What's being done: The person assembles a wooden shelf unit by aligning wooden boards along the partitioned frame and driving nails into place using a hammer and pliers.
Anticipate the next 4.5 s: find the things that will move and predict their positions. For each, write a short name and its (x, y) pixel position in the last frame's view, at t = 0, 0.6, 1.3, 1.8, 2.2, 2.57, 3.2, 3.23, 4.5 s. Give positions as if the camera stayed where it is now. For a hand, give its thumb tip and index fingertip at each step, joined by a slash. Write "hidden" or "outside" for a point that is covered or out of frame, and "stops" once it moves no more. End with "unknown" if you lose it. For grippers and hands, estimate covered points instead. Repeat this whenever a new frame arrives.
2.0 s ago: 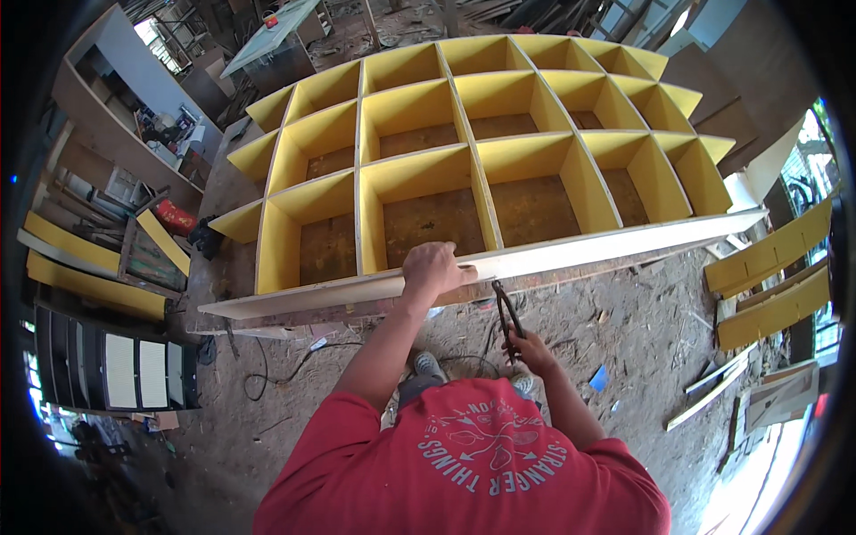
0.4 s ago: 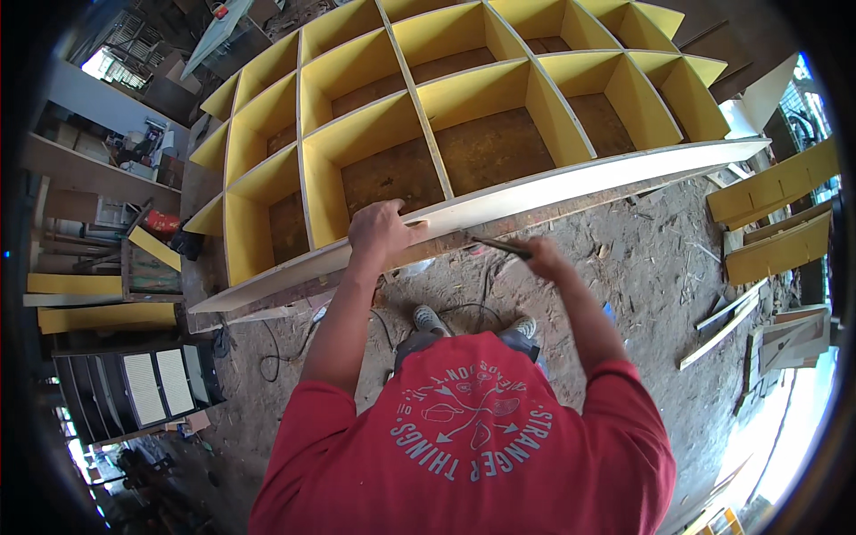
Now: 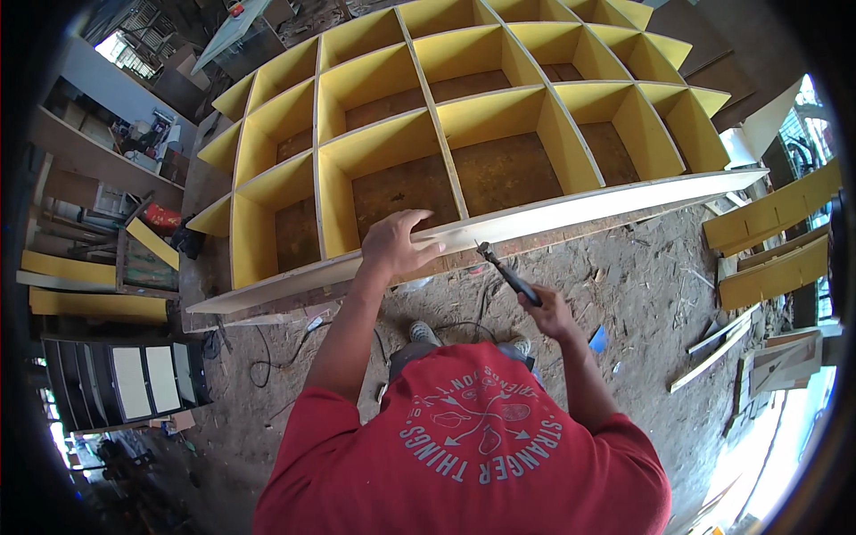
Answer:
dark metal pliers: (511, 277) (417, 286) (346, 301) (228, 321) (215, 278) (213, 274) (215, 281) stops
hammer: (222, 333) (222, 333) (222, 333) (222, 333) (222, 333) (222, 333) (222, 333) (222, 333) (242, 281)
small metal nail: (477, 243) (383, 252) (257, 310) hidden hidden hidden hidden hidden hidden
left hand: (440, 244)/(423, 215) (380, 255)/(381, 251) (262, 308)/(264, 304) (212, 317)/(213, 318) (219, 285)/(212, 280) (210, 281)/(211, 276) (229, 290)/(217, 275) (229, 291)/(218, 277) (194, 254)/(189, 252)
right hand: (520, 299)/(520, 286) (427, 318)/(425, 284) (370, 321)/(367, 309) (244, 338)/(240, 321) (226, 290)/(231, 275) (225, 285)/(227, 272) (196, 316)/(195, 306) (195, 321)/(195, 311) (218, 315)/(234, 314)

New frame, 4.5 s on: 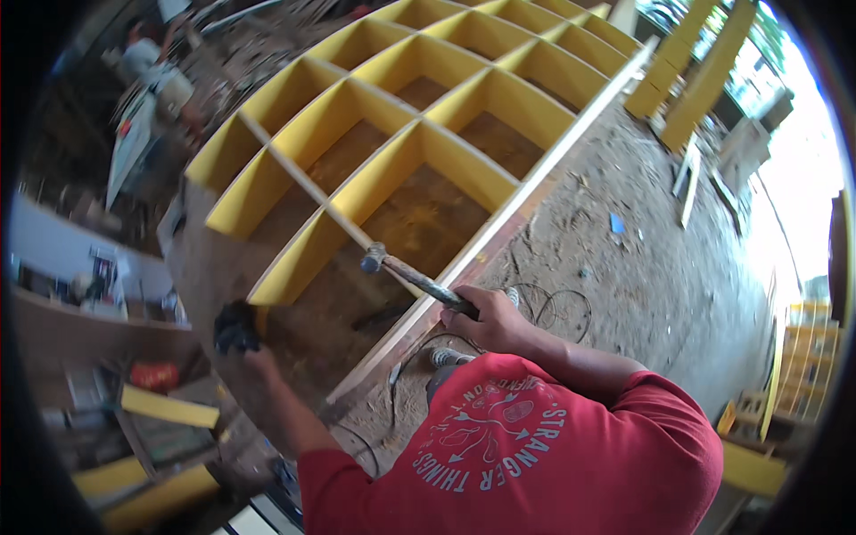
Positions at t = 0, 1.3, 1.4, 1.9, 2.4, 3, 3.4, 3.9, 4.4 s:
hammer: (420, 281) (580, 206) (546, 188) (555, 190) (568, 197) (644, 164) (656, 227) (691, 195) (696, 142)
black plastic bag: (237, 329) (459, 200) (452, 205) (459, 202) (451, 202) (607, 193) (671, 293) (688, 220) (703, 172)
left hand: (261, 336)/(250, 339) (459, 221)/(448, 222) (455, 222)/(444, 224) (459, 221)/(448, 225) (450, 217)/(437, 220) (582, 205)/(581, 194) (621, 278)/(627, 273) (660, 217)/(658, 211) (694, 179)/(695, 173)
right hand: (446, 318)/(457, 308) (585, 195)/(602, 205) (547, 186)/(560, 189) (551, 184)/(563, 188) (570, 196)/(573, 198) (649, 209)/(643, 197) (646, 262)/(653, 262) (681, 214)/(684, 209) (694, 159)/(694, 154)

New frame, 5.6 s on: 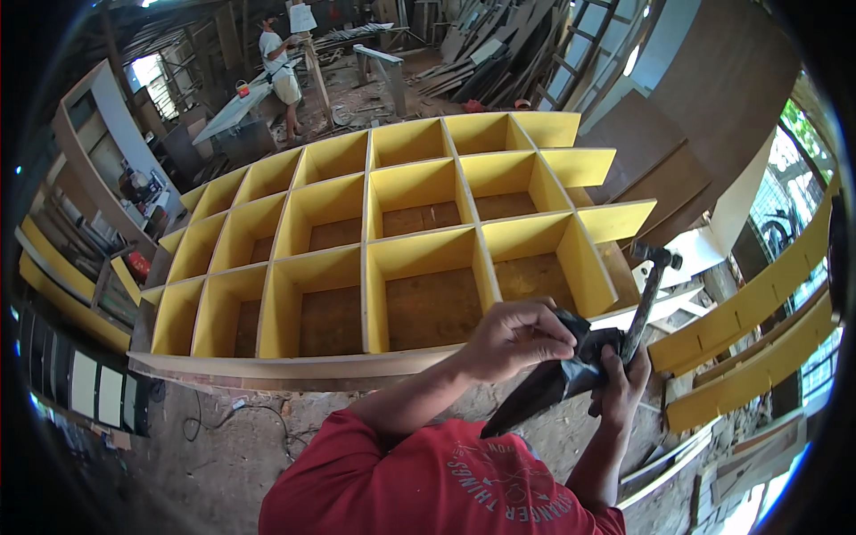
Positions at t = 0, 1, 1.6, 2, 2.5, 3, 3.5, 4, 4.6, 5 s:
hammer: (639, 317) (585, 243) (588, 258) (586, 258) (585, 258) (585, 259) (585, 259) (586, 260) (590, 259) (582, 238)
black plastic bag: (562, 370) (566, 286) (574, 290) (544, 296) (541, 303) (541, 303) (541, 302) (550, 287) stops
bunch of dark nails: hidden hidden hidden hidden hidden hidden hidden (536, 280) (534, 269) (555, 281)
left hand: (563, 354)/(564, 344) (537, 283)/(535, 279) (555, 303)/(555, 301) (538, 309)/(533, 311) (536, 306)/(533, 306) (539, 310)/(537, 310) (544, 307)/(546, 307) (533, 289)/(530, 284) (529, 260)/(539, 264) (550, 277)/(559, 274)
right hand: (609, 348)/(610, 344) (586, 270)/(592, 273) (585, 281)/(589, 287) (582, 285)/(586, 288) (581, 279)/(580, 285) (581, 279)/(581, 286) (581, 280)/(581, 285) (580, 280)/(582, 286) (583, 278)/(583, 283) (576, 269)/(579, 266)

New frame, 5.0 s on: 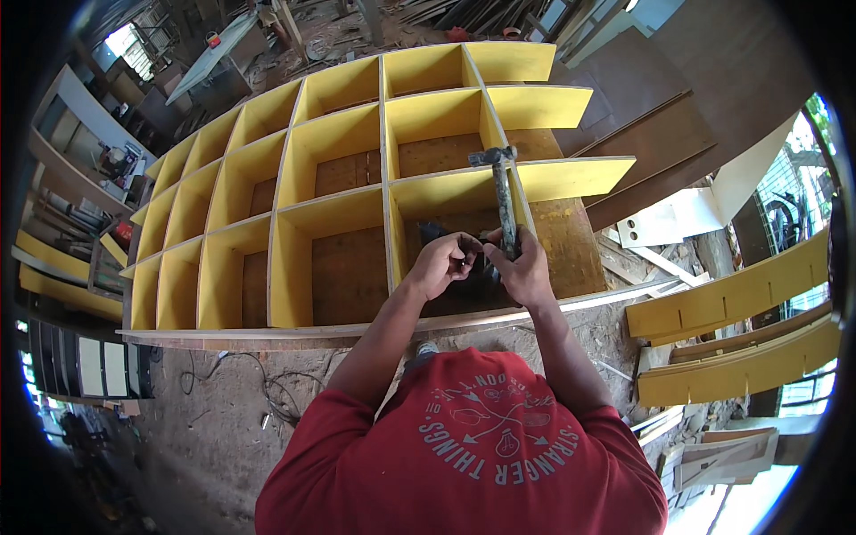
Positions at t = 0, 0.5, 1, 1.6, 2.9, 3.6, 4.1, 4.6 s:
hammer: (506, 207) (504, 200) (512, 236) (421, 310) (320, 351) (316, 363) (345, 374) (350, 383)
bunch of dark nails: (468, 257) (470, 262) (470, 294) (395, 363) hidden hidden (310, 349) (281, 340)
left hand: (461, 251)/(474, 248) (469, 232)/(473, 258) (480, 269)/(483, 287) (416, 376)/(420, 381) (326, 370)/(329, 368) (325, 363)/(327, 358) (319, 353)/(324, 351) (294, 340)/(299, 343)
right hand: (491, 247)/(499, 242) (481, 241)/(495, 229) (485, 273)/(496, 268) (413, 356)/(423, 343) (317, 372)/(325, 352) (314, 383)/(322, 363) (353, 396)/(361, 382) (369, 403)/(374, 386)

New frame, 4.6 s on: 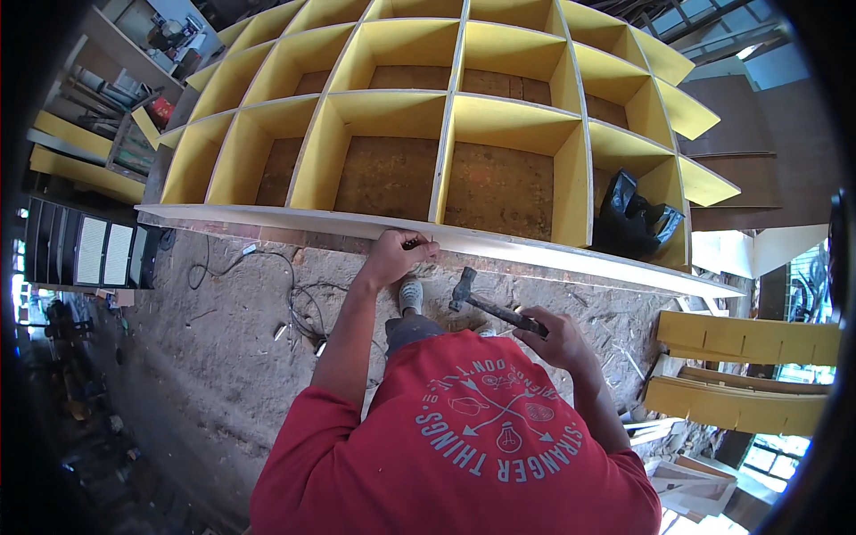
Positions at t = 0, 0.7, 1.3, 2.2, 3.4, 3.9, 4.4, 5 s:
hammer: (498, 310) (470, 308) (465, 289) (462, 305) (495, 328) (441, 373) (389, 360) (380, 307)
left hand: (435, 246)/(435, 251) (433, 244)/(433, 248) (434, 242)/(434, 244) (434, 240)/(435, 242) (429, 208)/(444, 203) (427, 150)/(411, 173) (431, 211)/(444, 200) (444, 209)/(462, 201)
right hand: (520, 336)/(526, 318) (497, 329)/(500, 308) (497, 312)/(494, 295) (498, 316)/(494, 299) (464, 336)/(464, 341) (413, 366)/(411, 366) (377, 358)/(381, 346) (368, 305)/(364, 293)

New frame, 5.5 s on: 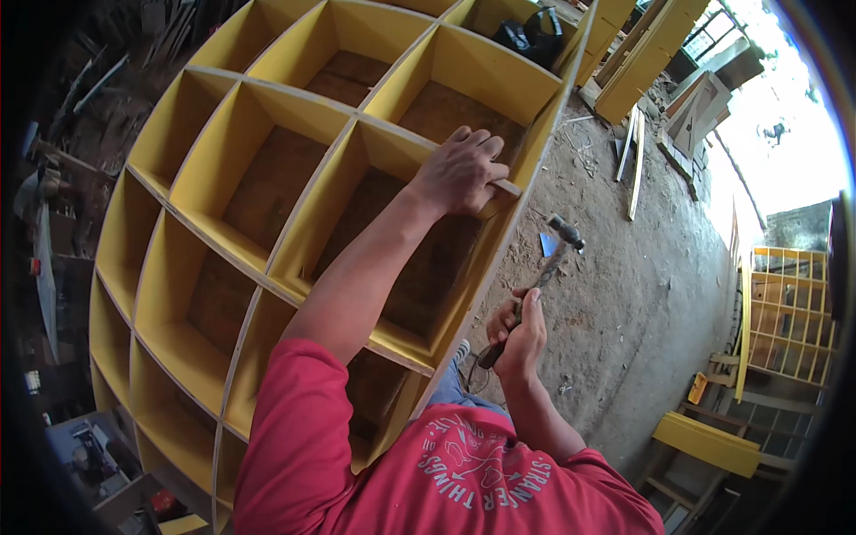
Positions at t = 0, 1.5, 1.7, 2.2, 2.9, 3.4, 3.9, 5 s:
hammer: (539, 281) (559, 309) (549, 286) (522, 274) (553, 305) (546, 286) (571, 257) (603, 150)
left hand: (494, 188)/(489, 180) (489, 190)/(486, 181) (488, 190)/(486, 179) (488, 193)/(485, 180) (490, 190)/(487, 181) (492, 189)/(485, 180) (499, 184)/(511, 165) (496, 174)/(497, 157)
right hand: (539, 292)/(518, 294) (537, 299)/(520, 296) (538, 292)/(519, 297) (515, 283)/(492, 287) (543, 301)/(524, 297) (534, 293)/(514, 294) (566, 266)/(548, 270) (612, 175)/(612, 171)

